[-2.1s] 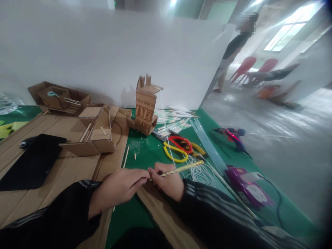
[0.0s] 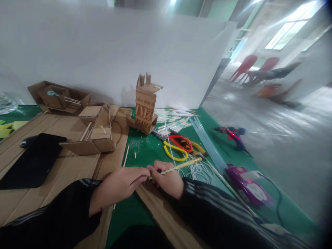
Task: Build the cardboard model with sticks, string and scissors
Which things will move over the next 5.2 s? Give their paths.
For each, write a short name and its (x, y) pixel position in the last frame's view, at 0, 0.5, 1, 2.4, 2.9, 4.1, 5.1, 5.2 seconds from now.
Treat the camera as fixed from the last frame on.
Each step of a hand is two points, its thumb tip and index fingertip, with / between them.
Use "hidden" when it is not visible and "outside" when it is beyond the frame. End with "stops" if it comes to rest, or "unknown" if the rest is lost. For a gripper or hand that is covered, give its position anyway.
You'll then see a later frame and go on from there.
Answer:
left hand: (144, 178)/(150, 179) (145, 177)/(150, 178) (145, 178)/(150, 178) (145, 176)/(148, 177) (139, 181)/(143, 180) (133, 204)/(139, 201) stops
right hand: (148, 167)/(155, 178) (148, 167)/(155, 177) (148, 167)/(155, 178) (149, 169)/(155, 179) (149, 166)/(156, 177) (144, 172)/(154, 183) stops

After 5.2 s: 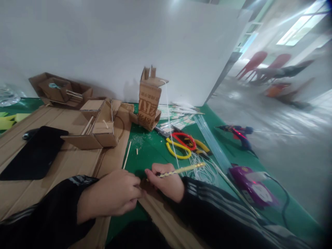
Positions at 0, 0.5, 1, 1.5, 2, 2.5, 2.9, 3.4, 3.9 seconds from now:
yellow patterned pencil: (179, 171) (180, 171) (179, 170) (179, 169) (189, 168) (201, 190) (196, 187) (219, 178) (241, 175)
long notched cardboard strip: (174, 225) (174, 225) (174, 225) (174, 225) (174, 225) (174, 225) (174, 225) (186, 218) (182, 213)
left hand: (134, 199)/(140, 198) (134, 198)/(139, 199) (134, 197)/(138, 199) (134, 197)/(138, 199) (134, 196)/(141, 197) (137, 168)/(141, 168) (145, 182)/(145, 174) (146, 175)/(149, 161) (143, 166)/(145, 155)
right hand: (146, 170)/(157, 182) (148, 169)/(156, 182) (147, 170)/(156, 182) (148, 169)/(156, 182) (156, 157)/(158, 170) (169, 152)/(165, 152) (168, 152)/(165, 150) (197, 149)/(188, 140) (195, 149)/(188, 156)

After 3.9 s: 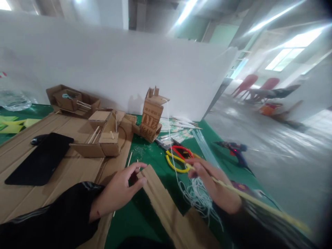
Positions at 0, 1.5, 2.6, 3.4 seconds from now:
yellow patterned pencil: (233, 190) (196, 193) (207, 189) (214, 196)
long notched cardboard strip: (181, 223) (170, 231) (179, 225) (178, 224)
left hand: (144, 177)/(146, 166) (138, 179)/(143, 180) (141, 171)/(143, 173) (140, 170)/(142, 172)
right hand: (192, 163)/(186, 170) (162, 171)/(168, 188) (204, 167)/(191, 161) (206, 165)/(203, 168)

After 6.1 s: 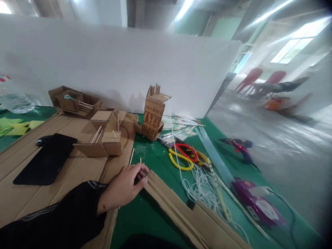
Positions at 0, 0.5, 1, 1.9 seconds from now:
long notched cardboard strip: (191, 221) (191, 220) (186, 214) (190, 206)
left hand: (145, 178)/(148, 174) (145, 178)/(148, 173) (144, 176)/(148, 169) (143, 190)/(151, 168)

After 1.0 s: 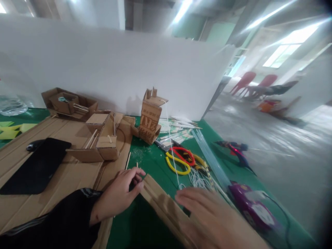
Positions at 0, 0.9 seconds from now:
long notched cardboard strip: (183, 223) (187, 214)
left hand: (141, 182)/(145, 175) (140, 196)/(147, 173)
right hand: (181, 230)/(176, 202) (181, 206)/(173, 191)

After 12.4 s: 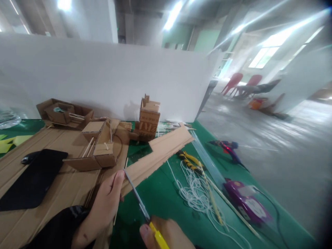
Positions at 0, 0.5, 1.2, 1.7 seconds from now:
long notched cardboard strip: (156, 156) (160, 153) (165, 150) (165, 150)
scissors with red and yellow handles: hidden hidden (203, 183) (188, 165)
small cardboard piece: hidden hidden (130, 180) (151, 183)

